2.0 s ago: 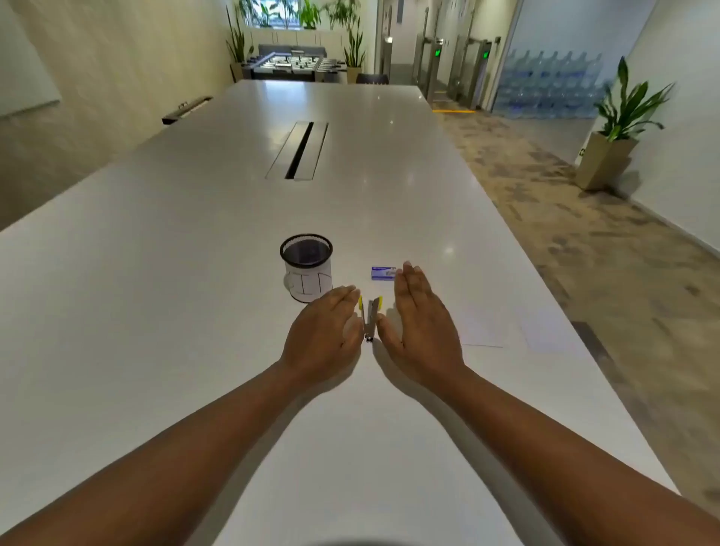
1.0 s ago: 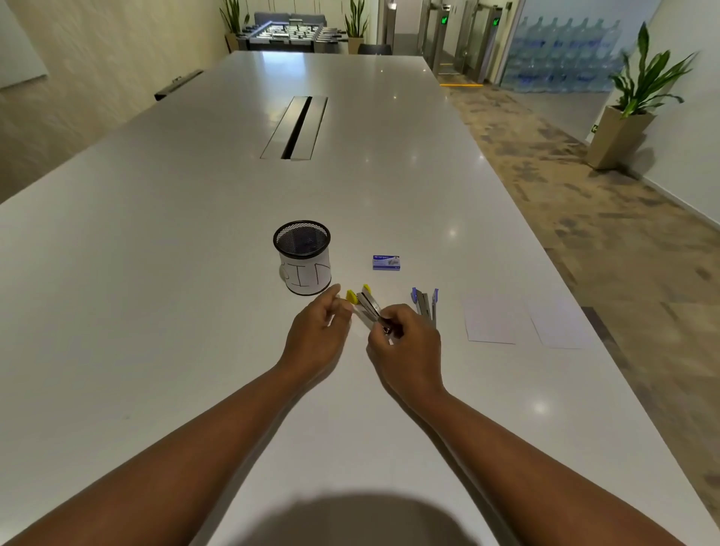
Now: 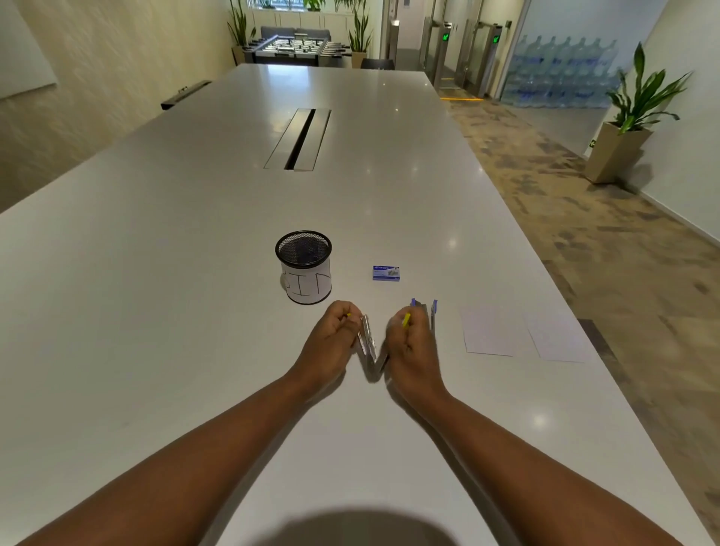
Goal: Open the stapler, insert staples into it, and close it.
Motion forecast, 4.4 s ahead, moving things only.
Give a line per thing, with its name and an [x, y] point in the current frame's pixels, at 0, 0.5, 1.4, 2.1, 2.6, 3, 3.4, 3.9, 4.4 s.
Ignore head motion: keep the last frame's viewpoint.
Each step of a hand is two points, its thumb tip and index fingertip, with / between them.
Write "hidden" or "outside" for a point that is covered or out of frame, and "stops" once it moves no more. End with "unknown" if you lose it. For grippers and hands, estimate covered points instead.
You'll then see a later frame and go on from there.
yellow-tipped metal stapler: [375, 347] [363, 335] [382, 358] stops
left hand: [357, 319]/[365, 323] [332, 308]/[344, 297] [362, 323]/[370, 304] [367, 322]/[369, 296] [367, 324]/[368, 286] [373, 313]/[379, 303] [374, 318]/[378, 299] [366, 318]/[378, 298] [382, 280]/[379, 260]
right hand: [392, 318]/[392, 330] [380, 327]/[389, 331] [366, 366]/[376, 309] [362, 372]/[367, 308] [363, 370]/[372, 306] [364, 364]/[376, 323] [364, 360]/[373, 319] [366, 349]/[374, 307] [422, 270]/[422, 262]

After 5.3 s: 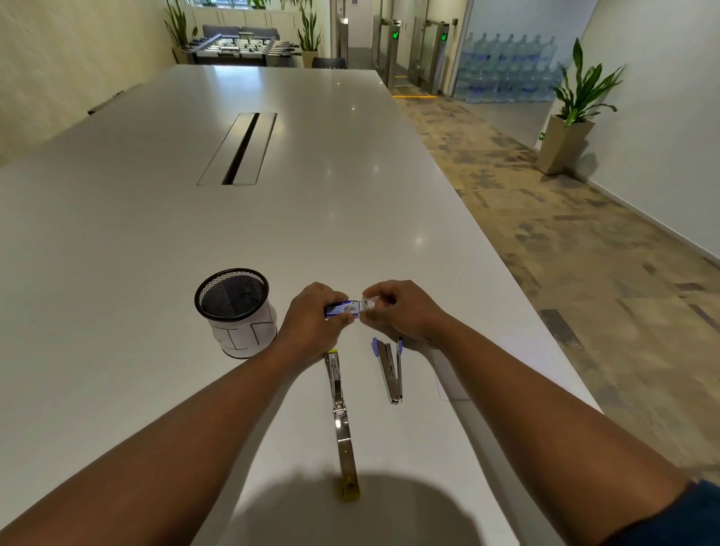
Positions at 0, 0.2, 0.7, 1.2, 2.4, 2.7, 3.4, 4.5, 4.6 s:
left hand: [350, 313]/[347, 297] [350, 313]/[346, 295] [350, 313]/[347, 297] [350, 313]/[346, 295] [350, 312]/[348, 296] [349, 312]/[347, 295] [352, 311]/[348, 296] [328, 331]/[330, 316] [330, 336]/[335, 322]
right hand: [368, 311]/[365, 301] [381, 304]/[370, 303] [369, 305]/[366, 306] [372, 303]/[370, 306] [375, 299]/[371, 297] [381, 308]/[380, 315] [366, 310]/[365, 310] [355, 342]/[352, 337] [350, 343]/[346, 335]

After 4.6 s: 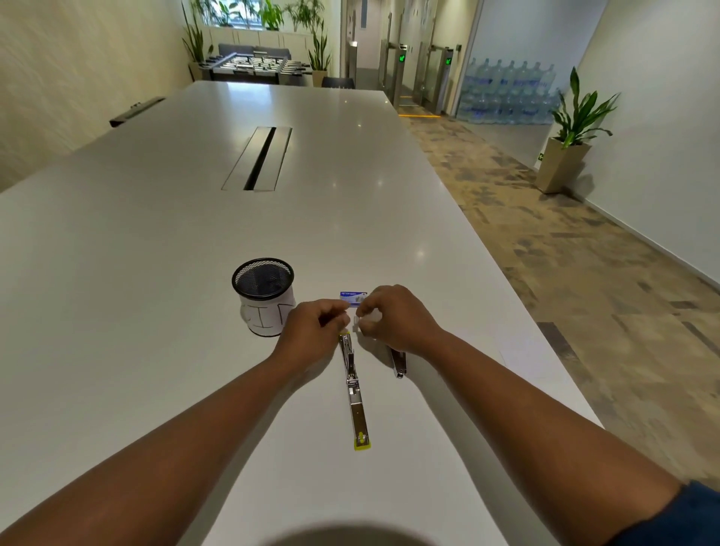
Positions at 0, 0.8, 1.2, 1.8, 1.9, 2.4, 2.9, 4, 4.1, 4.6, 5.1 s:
yellow-tipped metal stapler: [354, 390] [354, 384] [354, 385] [354, 385] [355, 385] [355, 383] [354, 383] [353, 378] [351, 373] [345, 351] [347, 369]
left hand: [345, 317]/[350, 306] [346, 344]/[348, 338] [342, 353]/[346, 344] [341, 358]/[347, 347] [339, 357]/[347, 345] [343, 352]/[351, 338] [342, 344]/[345, 340] [347, 339]/[348, 338] [343, 339]/[345, 334] [337, 335]/[341, 329] [338, 338]/[338, 358]
right hand: [362, 325]/[359, 318] [343, 384]/[362, 367] [344, 382]/[353, 374] [346, 381]/[352, 373] [346, 381]/[352, 372] [346, 382]/[351, 370] [347, 380]/[352, 363] [345, 381]/[357, 339] [343, 380]/[357, 341] [342, 376]/[347, 354] [337, 378]/[342, 353]

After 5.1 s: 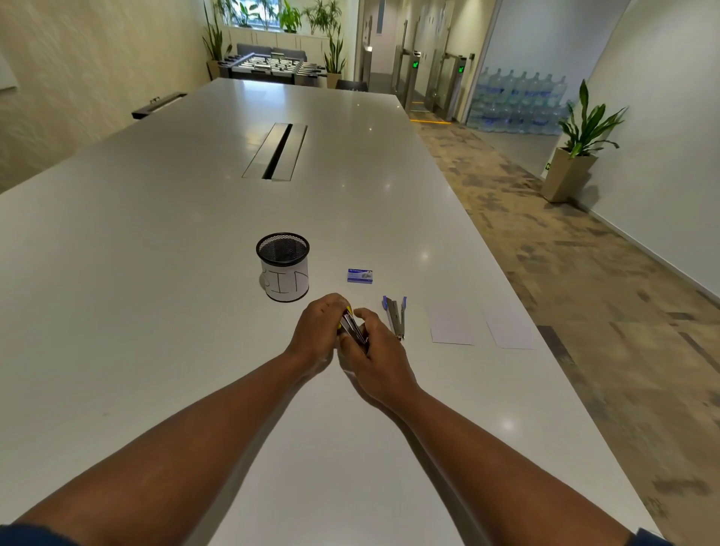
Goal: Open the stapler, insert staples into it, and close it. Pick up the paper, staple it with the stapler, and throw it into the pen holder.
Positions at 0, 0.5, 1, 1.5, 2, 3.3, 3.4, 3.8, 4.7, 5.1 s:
yellow-tipped metal stapler: [353, 328] [354, 336] [377, 324] [492, 315] [514, 330] [475, 284] [458, 281] [420, 266] [431, 260] [424, 254]
small white paper sheet: [451, 325] [451, 325] [451, 325] [451, 325] [469, 326] [428, 269] [416, 272] [375, 278] [368, 250] [373, 254]
left hand: [347, 300]/[345, 317] [349, 304]/[344, 321] [339, 277]/[353, 309] [445, 330]/[438, 294] [460, 338]/[446, 322] [427, 294]/[430, 270] [417, 285]/[417, 260] [367, 270]/[371, 269] [331, 262]/[353, 250] [357, 256]/[357, 259]
right hand: [344, 333]/[349, 315] [346, 332]/[351, 344] [369, 333]/[376, 335] [484, 331]/[484, 328] [501, 340]/[498, 329] [446, 280]/[449, 284] [431, 282]/[438, 288] [389, 274]/[402, 280] [390, 261]/[384, 253] [389, 259]/[399, 266]

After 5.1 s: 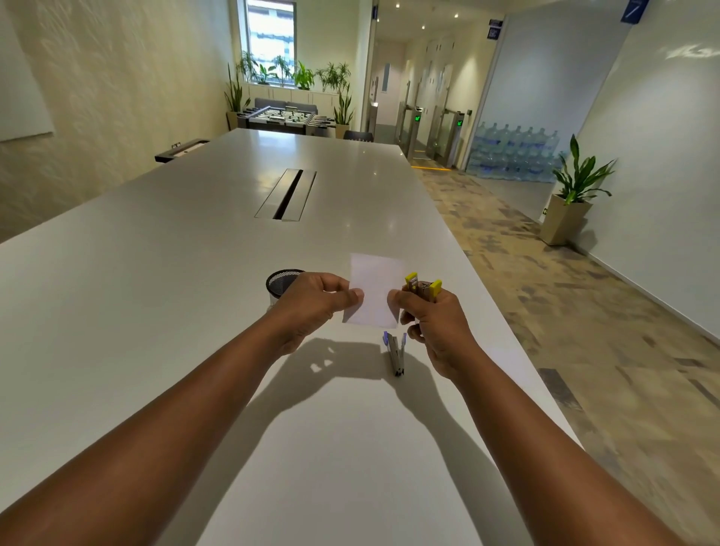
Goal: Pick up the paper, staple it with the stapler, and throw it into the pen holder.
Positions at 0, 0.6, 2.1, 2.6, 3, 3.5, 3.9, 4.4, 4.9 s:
yellow-tipped metal stapler: [422, 292] [401, 300] [423, 295] [415, 304] [425, 296] [424, 293] [424, 294] stops
small white paper sheet: [375, 290] [369, 321] [388, 310] [388, 318] [395, 320] [390, 318] [387, 320] [383, 317] [379, 318]
left hand: [360, 292]/[360, 295] [372, 308]/[372, 267] [365, 300]/[368, 303] [370, 313]/[369, 316] [375, 311]/[375, 308] [372, 304]/[372, 296] [372, 305]/[374, 296] [372, 289]/[376, 289] [373, 289]/[357, 321]
right hand: [389, 295]/[398, 302] [385, 312]/[388, 316] [390, 296]/[395, 316] [390, 313]/[393, 319] [393, 303]/[404, 314] [393, 300]/[397, 300] stops

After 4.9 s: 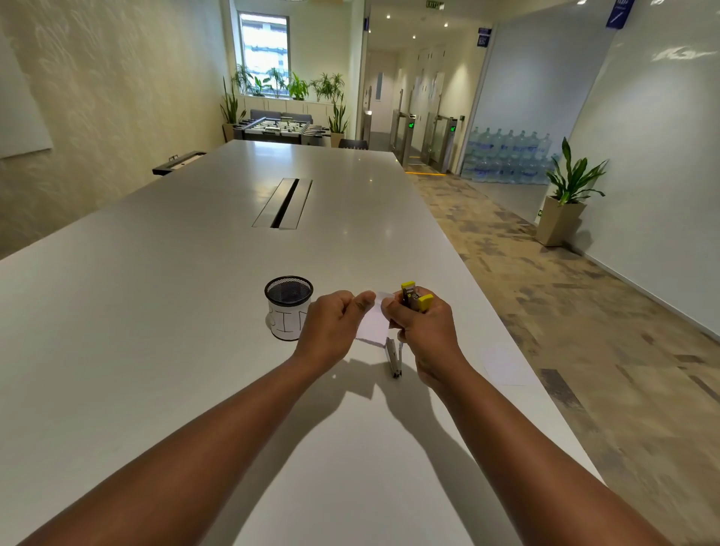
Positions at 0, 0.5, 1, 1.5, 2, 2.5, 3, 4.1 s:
yellow-tipped metal stapler: [414, 299] [421, 299] [421, 303] [404, 323] [382, 329] [378, 329] [376, 331] [357, 347]
small white paper sheet: [375, 320] [374, 309] [373, 298] [369, 284] [375, 297] [370, 298] [369, 301] [346, 302]
left hand: [368, 292]/[354, 324] [365, 293]/[354, 320] [359, 277]/[349, 297] [355, 293]/[355, 280] [358, 301]/[364, 285] [354, 303]/[359, 286] [356, 306]/[355, 290] [332, 303]/[334, 293]
right hand: [388, 303]/[392, 307] [393, 302]/[399, 303] [394, 306]/[402, 306] [383, 311]/[389, 310] [372, 303]/[369, 301] [364, 305]/[363, 302] [364, 308]/[360, 304] [357, 342]/[368, 350]

